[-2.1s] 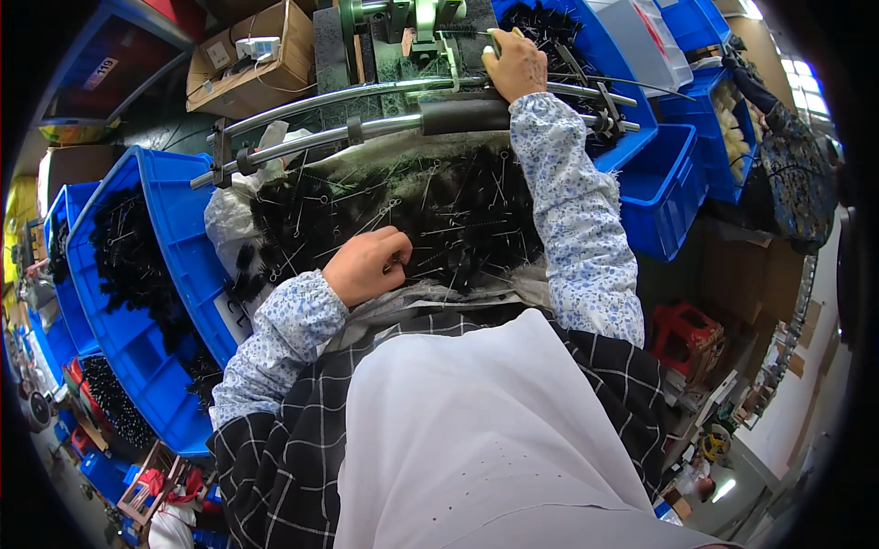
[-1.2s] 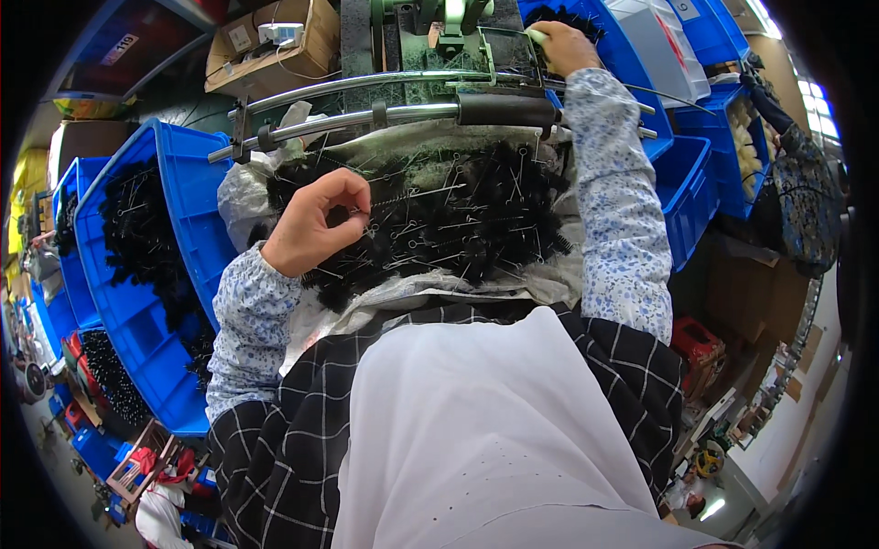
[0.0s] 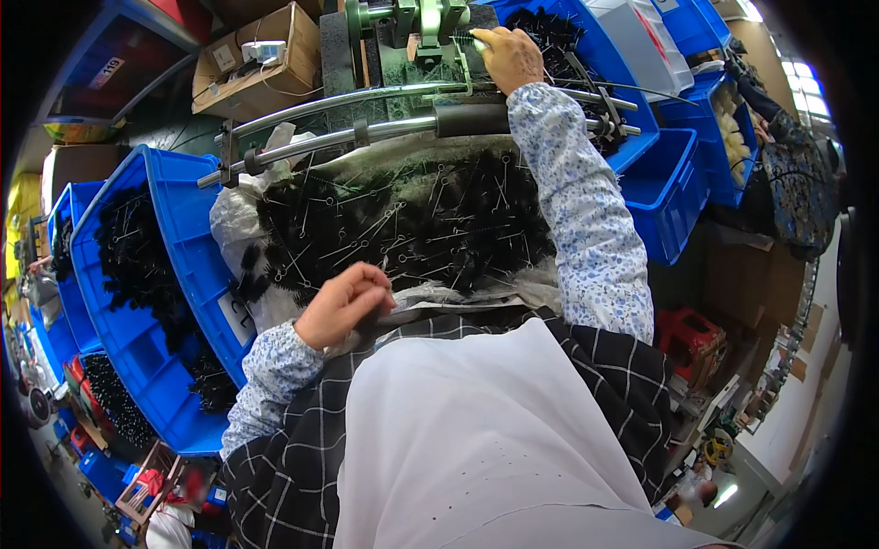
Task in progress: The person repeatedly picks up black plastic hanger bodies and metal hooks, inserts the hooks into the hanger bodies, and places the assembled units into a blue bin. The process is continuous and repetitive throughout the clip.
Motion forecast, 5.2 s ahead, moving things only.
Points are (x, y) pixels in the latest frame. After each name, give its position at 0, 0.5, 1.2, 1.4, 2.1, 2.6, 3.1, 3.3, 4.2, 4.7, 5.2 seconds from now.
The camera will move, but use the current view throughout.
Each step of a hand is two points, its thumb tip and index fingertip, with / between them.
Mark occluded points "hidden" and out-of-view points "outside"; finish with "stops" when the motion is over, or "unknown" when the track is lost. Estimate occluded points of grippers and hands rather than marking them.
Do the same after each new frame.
sliding machine carriage with black sleeve: (475, 121) (457, 121) (482, 119) (478, 121) (478, 121) (478, 121) (472, 120) (474, 120) (493, 117) (482, 119) (482, 119)
black bristle wire brush: (463, 34) (459, 39) (485, 35) (527, 31) hidden hidden hidden hidden hidden hidden hidden
black bristle wire brush: hidden (346, 242) (346, 188) (360, 177) (469, 44) (461, 41) (458, 32) (471, 37) (488, 36) hidden hidden
black bristle wire brush: hidden hidden hidden hidden hidden hidden (357, 241) (357, 225) (342, 202) (389, 151) (470, 40)
left hand: (378, 289)/(385, 271) (333, 246)/(336, 234) (326, 211)/(329, 178) (341, 196)/(342, 164) (320, 273)/(323, 249) (340, 257)/(341, 231) (370, 261)/(365, 219) (360, 254)/(360, 218) (337, 224)/(334, 189) (390, 172)/(388, 133) (331, 256)/(336, 230)
right hand: (480, 45)/(476, 34) (478, 53)/(483, 38) (510, 39)/(505, 32) (549, 31)/(541, 23) (487, 49)/(485, 38) (481, 49)/(476, 37) (476, 44)/(473, 27) (490, 56)/(500, 35) (514, 39)/(509, 30) (416, 147)/(412, 118) (487, 48)/(484, 37)

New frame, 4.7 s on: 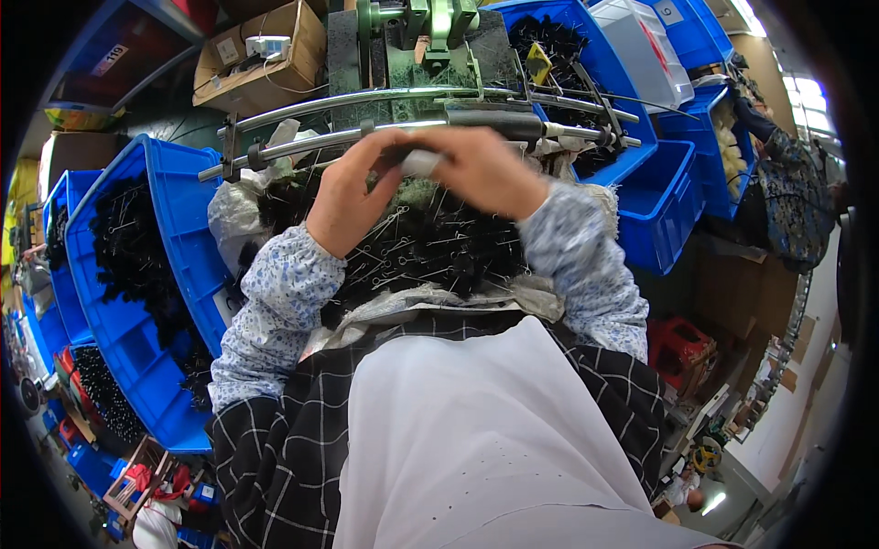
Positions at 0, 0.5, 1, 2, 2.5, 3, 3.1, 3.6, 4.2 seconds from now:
sliding machine carriage with black sleeve: (492, 125) (492, 125) (485, 125) (482, 124) (493, 125) (493, 125) (493, 125) (493, 125) (471, 124)
black bristle wire brush: (398, 152) (481, 46) (474, 40) (480, 46) hidden hidden hidden hidden hidden
black bristle wire brush: hidden hidden (357, 207) (327, 181) (379, 160) (439, 94) (481, 55) (472, 45) (472, 46)
left hand: (398, 173)/(399, 134) (331, 255)/(337, 229) (344, 232)/(348, 207) (314, 200)/(312, 173) (363, 176)/(358, 153) (346, 220)/(340, 193) (337, 242)/(333, 214) (337, 259)/(341, 234) (328, 218)/(329, 185)
right hand: (425, 150)/(422, 121) (498, 55)/(495, 44) (491, 51)/(482, 39) (501, 59)/(504, 45) (577, 47)/(585, 36) (451, 100)/(449, 92) (492, 63)/(488, 55) (494, 52)/(485, 40) (491, 64)/(498, 45)

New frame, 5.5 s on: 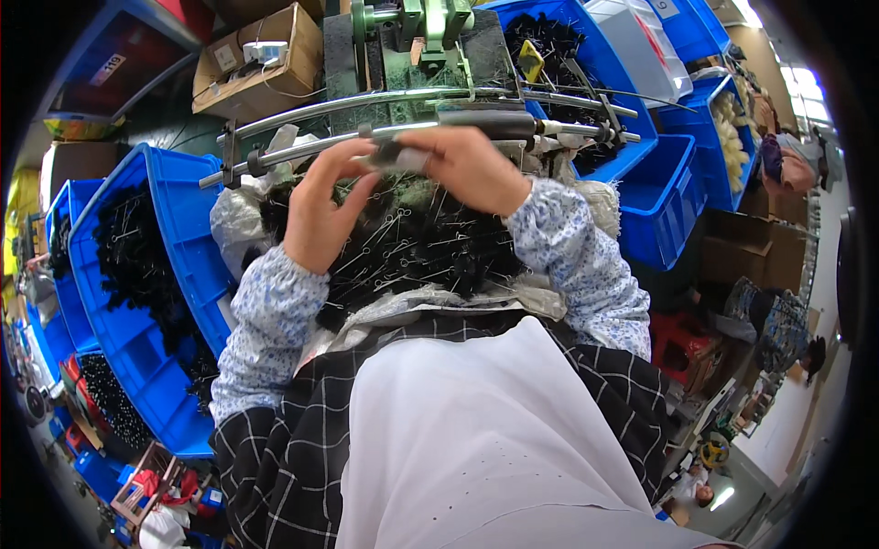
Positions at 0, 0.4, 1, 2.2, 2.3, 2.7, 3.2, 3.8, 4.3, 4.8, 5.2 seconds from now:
sliding machine carriage with black sleeve: (486, 124) (486, 124) (478, 126) (488, 127) (488, 127) (488, 127) (488, 127) (434, 130) (492, 125) (484, 127) (484, 127)
black bristle wire brush: (387, 151) (467, 47) (479, 45) (578, 14) hidden hidden hidden hidden hidden hidden hidden
black bristle wire brush: hidden hidden (330, 230) (374, 183) (392, 166) (481, 51) (468, 43) (439, 47) (484, 47) hidden hidden
black bristle wire brush: hidden hidden hidden hidden hidden hidden hidden (331, 188) (325, 177) (387, 145) (477, 44)
left hand: (374, 185)/(366, 160) (328, 248)/(322, 228) (324, 261)/(335, 205) (352, 201)/(351, 181) (371, 187)/(369, 167) (337, 230)/(339, 201) (335, 242)/(342, 218) (322, 208)/(315, 182) (309, 195)/(303, 170) (369, 170)/(363, 150) (322, 203)/(311, 169)
right hand: (414, 148)/(402, 123) (481, 55)/(480, 42) (493, 61)/(503, 41) (555, 40)/(559, 26) (490, 84)/(491, 62) (495, 58)/(490, 48) (486, 51)/(480, 37) (458, 60)/(465, 44) (512, 51)/(513, 40) (466, 105)/(465, 84) (497, 55)/(492, 45)

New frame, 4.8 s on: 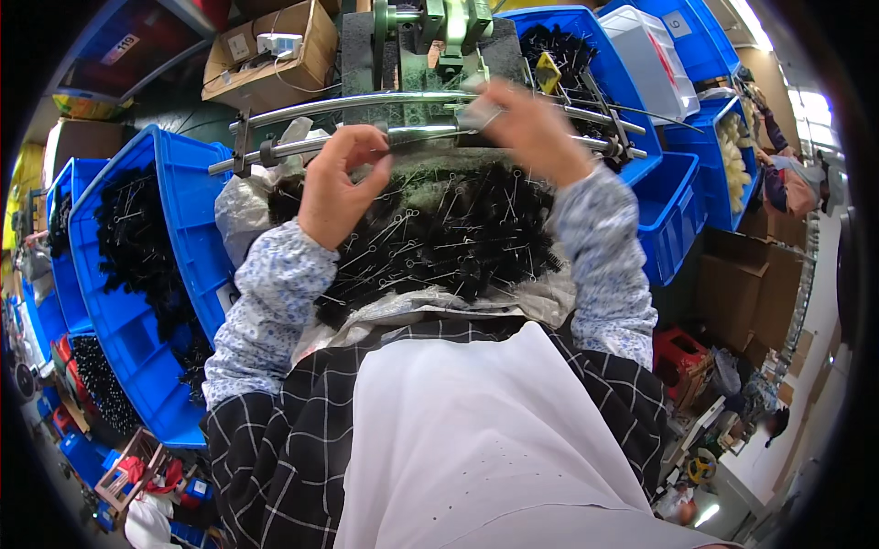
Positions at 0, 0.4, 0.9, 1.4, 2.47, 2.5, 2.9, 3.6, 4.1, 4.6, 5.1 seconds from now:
sliding machine carriage with black sleeve: (503, 135) (503, 135) (503, 135) (481, 132) (502, 133) (502, 133) (502, 133) (499, 133) (440, 131) (502, 131) (500, 134)
black bristle wire brush: (404, 143) (496, 51) (486, 49) (486, 51) hidden hidden hidden hidden hidden hidden hidden
black bristle wire brush: hidden hidden hidden (352, 192) (393, 149) (401, 144) (498, 57) (491, 46) (454, 51) (503, 56) hidden
black bristle wire brush: hidden hidden hidden hidden hidden hidden hidden (344, 182) (350, 167) (335, 163) (408, 142)
left hand: (384, 166)/(380, 145) (332, 196)/(323, 162) (328, 212)/(335, 186) (341, 211)/(342, 179) (378, 167)/(387, 137) (388, 164)/(397, 136) (339, 202)/(342, 172) (345, 195)/(345, 167) (340, 183)/(345, 156) (318, 177)/(318, 155) (386, 165)/(389, 143)
right hand: (484, 110)/(484, 90) (516, 63)/(511, 53) (508, 62)/(499, 47) (503, 68)/(511, 51) (540, 76)/(541, 58) (508, 101)/(504, 82) (515, 70)/(514, 62) (509, 64)/(518, 42) (471, 63)/(478, 55) (528, 62)/(528, 50) (473, 125)/(471, 100)

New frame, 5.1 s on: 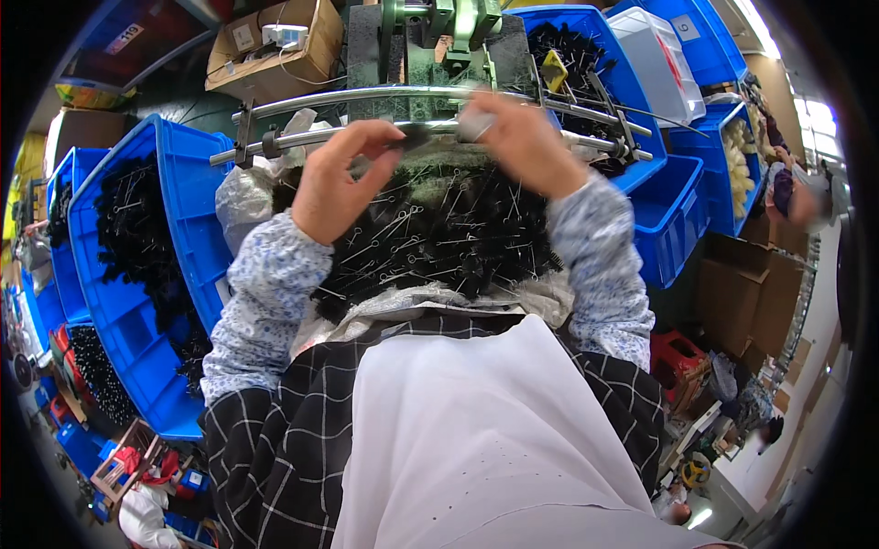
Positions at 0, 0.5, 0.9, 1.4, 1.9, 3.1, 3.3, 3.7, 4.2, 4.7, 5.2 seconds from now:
sliding machine carriage with black sleeve: (504, 133) (504, 133) (504, 133) (498, 129) (456, 128) (502, 129) (502, 129) (502, 129) (497, 129) (448, 127) (505, 128)
black bristle wire brush: (412, 136) (398, 156) (498, 51) (490, 43) (468, 45) hidden hidden hidden hidden hidden hidden
black bristle wire brush: hidden hidden hidden hidden (342, 193) (420, 143) (497, 55) (491, 51) (503, 52) (459, 45) (513, 48)
black bristle wire brush: hidden hidden hidden hidden hidden hidden hidden hidden (356, 214) (376, 217) (377, 195)
left hand: (389, 159)/(393, 137) (382, 189)/(379, 160) (339, 196)/(335, 169) (339, 214)/(336, 187) (339, 209)/(336, 185) (402, 175)/(393, 134) (342, 220)/(349, 190) (333, 224)/(347, 200) (347, 227)/(360, 196) (360, 233)/(374, 202) (366, 198)/(371, 167)
right hand: (478, 121)/(477, 95) (430, 153)/(420, 132) (519, 61)/(516, 50) (509, 58)/(509, 38) (485, 61)/(492, 53) (449, 144)/(446, 124) (511, 69)/(512, 57) (510, 61)/(506, 48) (518, 71)/(530, 51) (482, 61)/(489, 47) (565, 55)/(556, 47)

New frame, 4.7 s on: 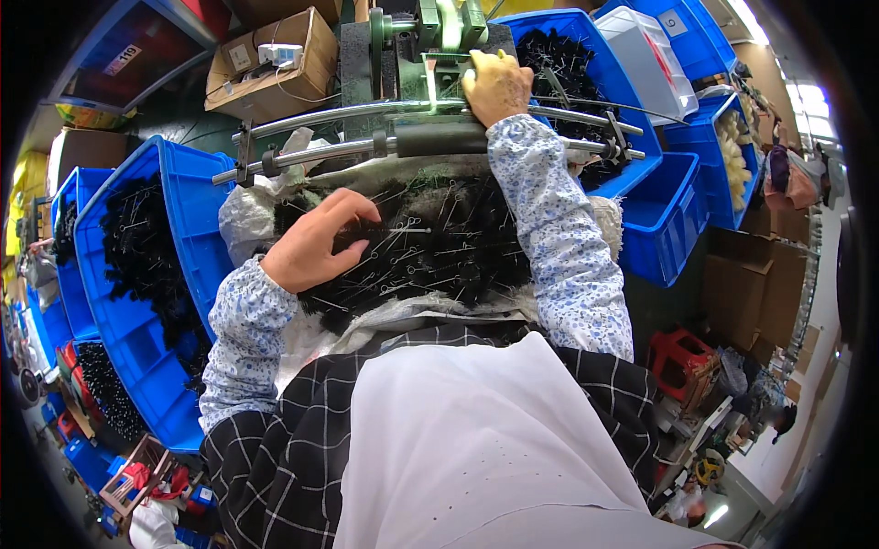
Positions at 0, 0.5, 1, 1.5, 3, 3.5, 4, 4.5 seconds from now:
sliding machine carriage with black sleeve: (441, 139) (499, 137) (498, 139) (498, 139) (453, 138) (500, 138) (491, 139) (491, 139)
black bristle wire brush: (448, 58) (502, 56) hidden hidden hidden hidden hidden hidden
black bristle wire brush: (374, 231) (374, 209) (399, 179) (495, 63) (459, 56) (523, 56) hidden hidden
black bristle wire brush: hidden hidden hidden hidden (359, 192) (378, 179) (445, 97) (480, 61)
left hand: (359, 246)/(371, 216) (363, 212)/(367, 182) (380, 211)/(375, 171) (387, 221)/(390, 189) (349, 205)/(344, 176) (356, 191)/(354, 171) (374, 200)/(368, 162) (336, 216)/(334, 191)
right hand: (472, 72)/(478, 58) (553, 60)/(544, 53) (426, 173)/(421, 166) (510, 73)/(509, 61) (479, 70)/(486, 61) (557, 58)/(552, 48) (463, 110)/(460, 96) (500, 69)/(493, 56)

